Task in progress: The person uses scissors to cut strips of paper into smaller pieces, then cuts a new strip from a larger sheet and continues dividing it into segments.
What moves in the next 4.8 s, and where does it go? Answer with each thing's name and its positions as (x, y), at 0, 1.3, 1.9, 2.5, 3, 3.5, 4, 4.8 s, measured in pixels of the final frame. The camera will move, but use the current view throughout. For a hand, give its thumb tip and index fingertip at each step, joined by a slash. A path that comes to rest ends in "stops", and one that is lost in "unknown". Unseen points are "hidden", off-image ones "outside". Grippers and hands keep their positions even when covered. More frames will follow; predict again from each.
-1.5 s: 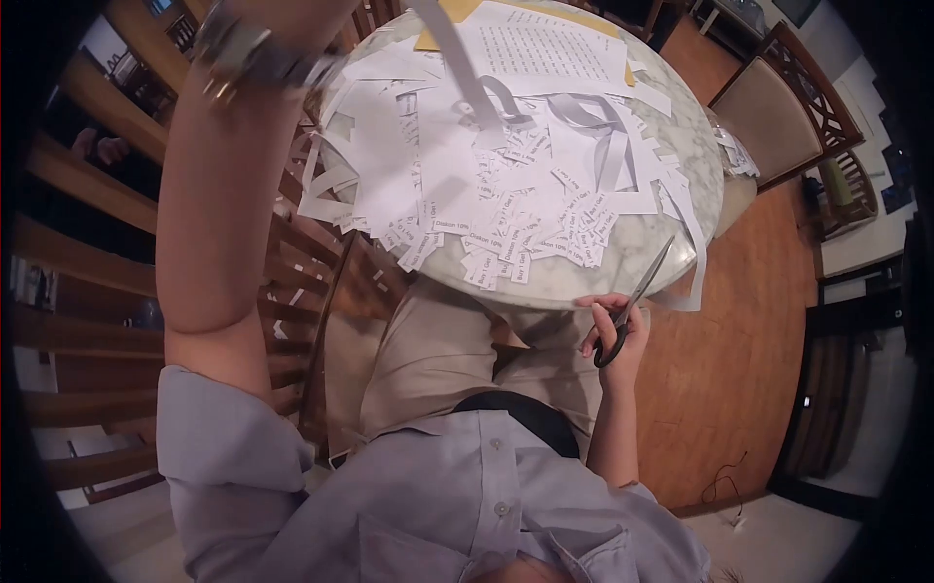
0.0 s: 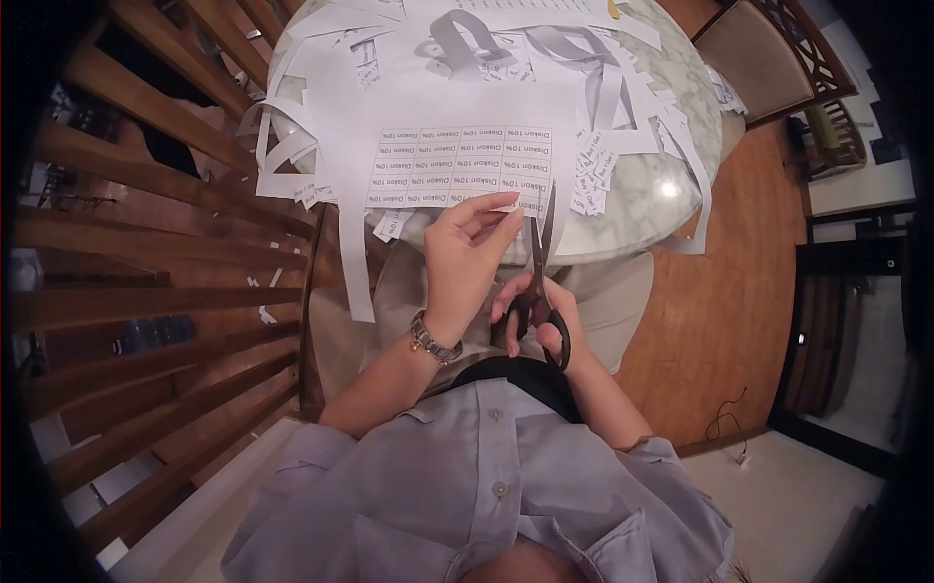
black-handled scissors: (539, 274) (545, 277) (543, 276) (545, 276) (547, 276) (547, 276) (565, 287) (580, 298)
paper sheet printed with discount labels: (460, 168) (464, 177) (463, 176) (465, 177) (464, 176) (465, 177) (485, 171) (497, 190)
left hand: (519, 218)/(513, 193) (523, 228)/(513, 207) (521, 225)/(511, 205) (524, 228)/(510, 202) (523, 227)/(507, 199) (525, 228)/(510, 200) (509, 204)/(483, 153) unknown
right hand: (553, 337)/(504, 290) (538, 324)/(512, 285) (517, 315)/(516, 290) (511, 312)/(520, 296) (529, 312)/(521, 296) (526, 311)/(518, 295) (607, 367)/(532, 323) (628, 381)/(558, 340)

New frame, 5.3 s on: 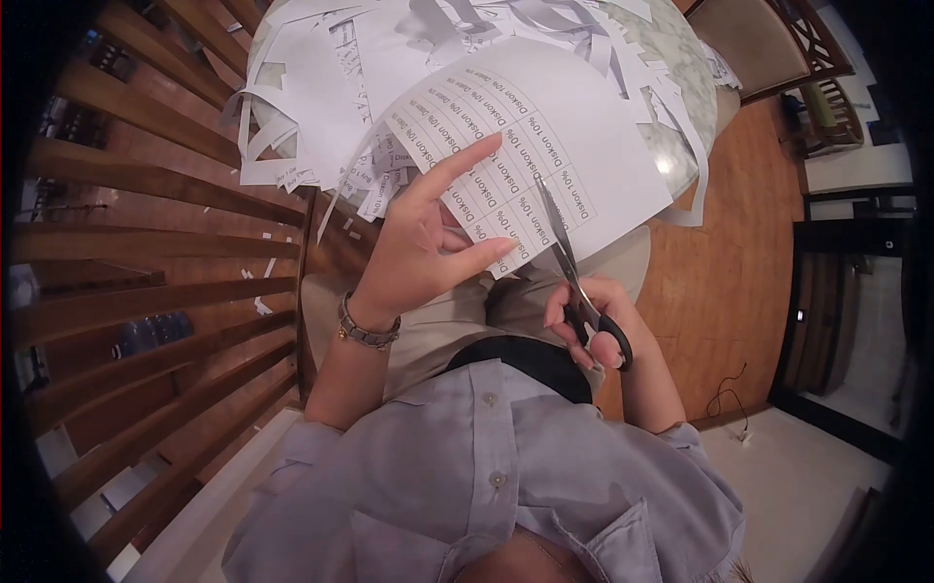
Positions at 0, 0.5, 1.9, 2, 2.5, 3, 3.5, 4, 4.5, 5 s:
black-handled scissors: (572, 273) (569, 277) (562, 291) (563, 291) (557, 292) (553, 294) (553, 290) (563, 284) (561, 275) (568, 264)
paper sheet printed with discount labels: (489, 172) hidden (500, 208) (502, 208) (499, 210) (495, 215) (505, 222) (518, 234) (518, 237) (529, 251)
right hand: (612, 355)/(557, 320) (564, 358)/(561, 322) (609, 366)/(540, 327) (610, 363)/(540, 324) (586, 359)/(540, 327) (569, 366)/(522, 304) (563, 365)/(515, 288) (596, 358)/(518, 266) (580, 347)/(519, 263) (580, 347)/(523, 246)

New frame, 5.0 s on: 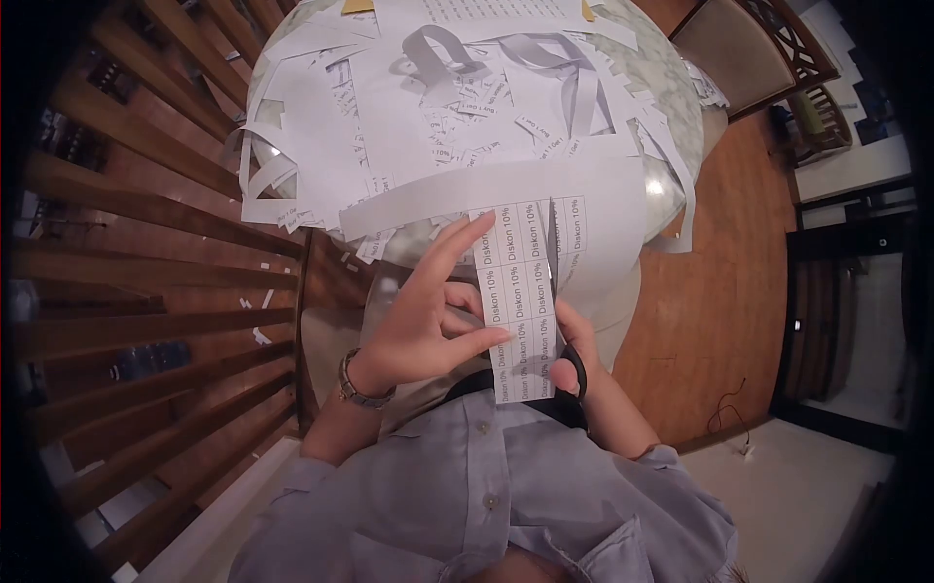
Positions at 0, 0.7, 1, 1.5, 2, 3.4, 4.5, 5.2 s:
black-handled scissors: (556, 303) (552, 310) (564, 307) (609, 322) (610, 319) (598, 318) (576, 287) (816, 151)
paper sheet printed with discount labels: (518, 294) (514, 298) (464, 268) (480, 300) (500, 325) (502, 336) (434, 297) (357, 273)
large white paper offcut with trailing strips: hidden hidden (551, 201) (557, 220) (555, 230) (544, 233) (504, 299) (629, 156)
left hand: (501, 329)/(488, 214) (500, 329)/(487, 213) (469, 262)/(455, 197) (477, 296)/(492, 257) (501, 331)/(530, 295) (503, 339)/(533, 300) (432, 289)/(444, 263) (357, 280)/(356, 221)
right hand: (569, 383)/(514, 286) (539, 368)/(516, 289) (606, 391)/(540, 331) (706, 391)/(607, 360) (689, 397)/(602, 355) (616, 391)/(606, 352) (547, 285)/(564, 268) (758, 137)/(783, 128)

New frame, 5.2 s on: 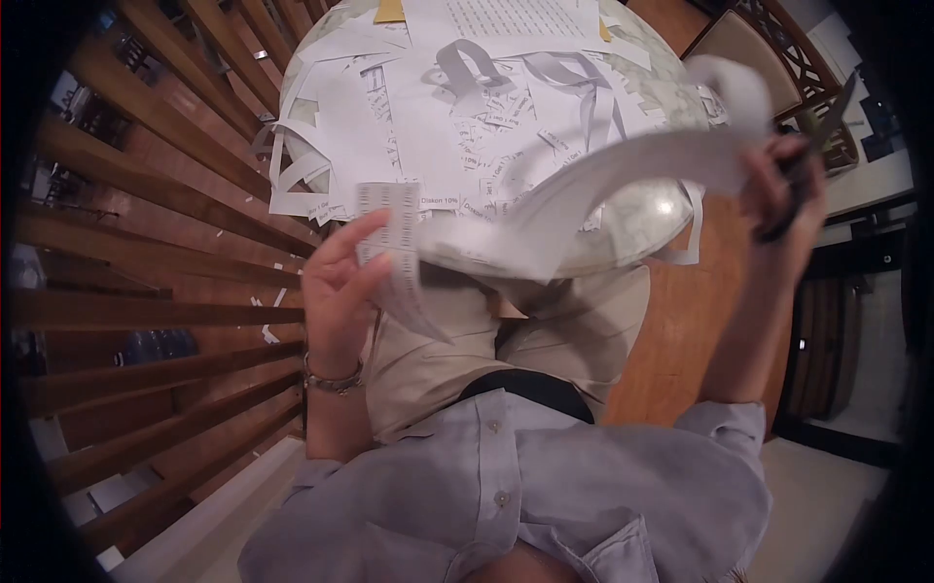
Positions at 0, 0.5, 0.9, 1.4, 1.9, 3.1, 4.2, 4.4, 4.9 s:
black-handled scissors: (806, 157) (751, 88) (722, 61) (685, 56) (541, 303) (507, 286) (503, 284) (503, 284) (518, 316)
paper sheet printed with discount labels: (394, 259) (327, 271) (395, 258) (439, 239) (424, 188) (456, 223) (451, 223) (448, 222) (416, 189)
large white paper offcut with trailing strips: (642, 163) hidden (654, 87) (632, 127) stops
left hand: (394, 266)/(395, 213) (302, 250)/(268, 181) (388, 259)/(371, 203) (441, 257)/(430, 211) (445, 213)/(419, 190) (486, 248)/(466, 228) (485, 251)/(464, 232) (482, 251)/(459, 231) (441, 222)/(434, 204)

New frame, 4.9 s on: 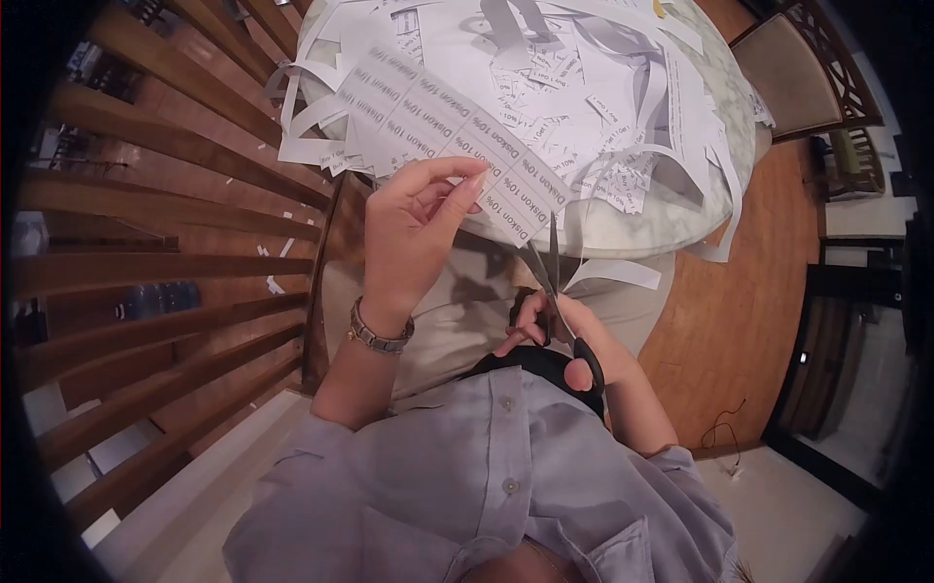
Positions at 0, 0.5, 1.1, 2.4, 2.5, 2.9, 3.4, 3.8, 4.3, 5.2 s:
black-handled scissors: (553, 299) (537, 294) (529, 286) (530, 282) (532, 281) (548, 289) (548, 287) (546, 292) (540, 300) (533, 293)
paper sheet printed with discount labels: (452, 141) (504, 168) (513, 146) (514, 147) (515, 148) (544, 177) (540, 181) (529, 180) (523, 200) (522, 198)
left hand: (479, 183)/(471, 161) (495, 218)/(480, 153) (499, 227)/(498, 146) (501, 226)/(496, 143) (502, 228)/(497, 143) (524, 261)/(516, 162) (527, 265)/(518, 162) (518, 254)/(520, 156) (502, 239)/(497, 151) (500, 237)/(503, 147)
right hand: (582, 388)/(523, 317) (567, 385)/(510, 315) (556, 381)/(502, 309) (505, 353)/(511, 321) (506, 355)/(511, 323) (563, 362)/(509, 303) (530, 352)/(512, 299) (531, 349)/(514, 309) (516, 368)/(511, 324) (519, 368)/(507, 322)

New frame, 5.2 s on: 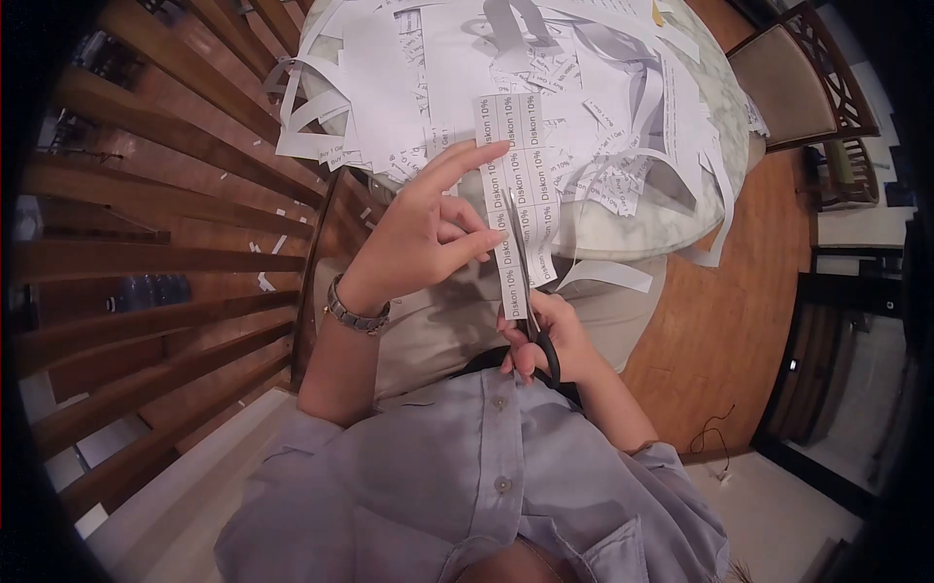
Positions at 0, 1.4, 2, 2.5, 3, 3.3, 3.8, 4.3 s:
black-handled scissors: (527, 291) (536, 287) (535, 279) (536, 279) (541, 278) (539, 279) (539, 274) (545, 263)
paper sheet printed with discount labels: (518, 197) (532, 219) (530, 219) (533, 227) (535, 232) (535, 233) (536, 225) (540, 226)
left hand: (496, 234)/(501, 146) (508, 267)/(511, 148) (502, 226)/(511, 129) (509, 243)/(518, 144) (510, 248)/(522, 150) (511, 246)/(520, 147) (510, 235)/(508, 154) (519, 209)/(524, 182)
right hand: (512, 364)/(500, 320) (508, 351)/(508, 314) (501, 342)/(506, 312) (504, 350)/(505, 309) (506, 347)/(505, 310) (503, 341)/(507, 311) (510, 331)/(507, 304) (541, 328)/(504, 284)

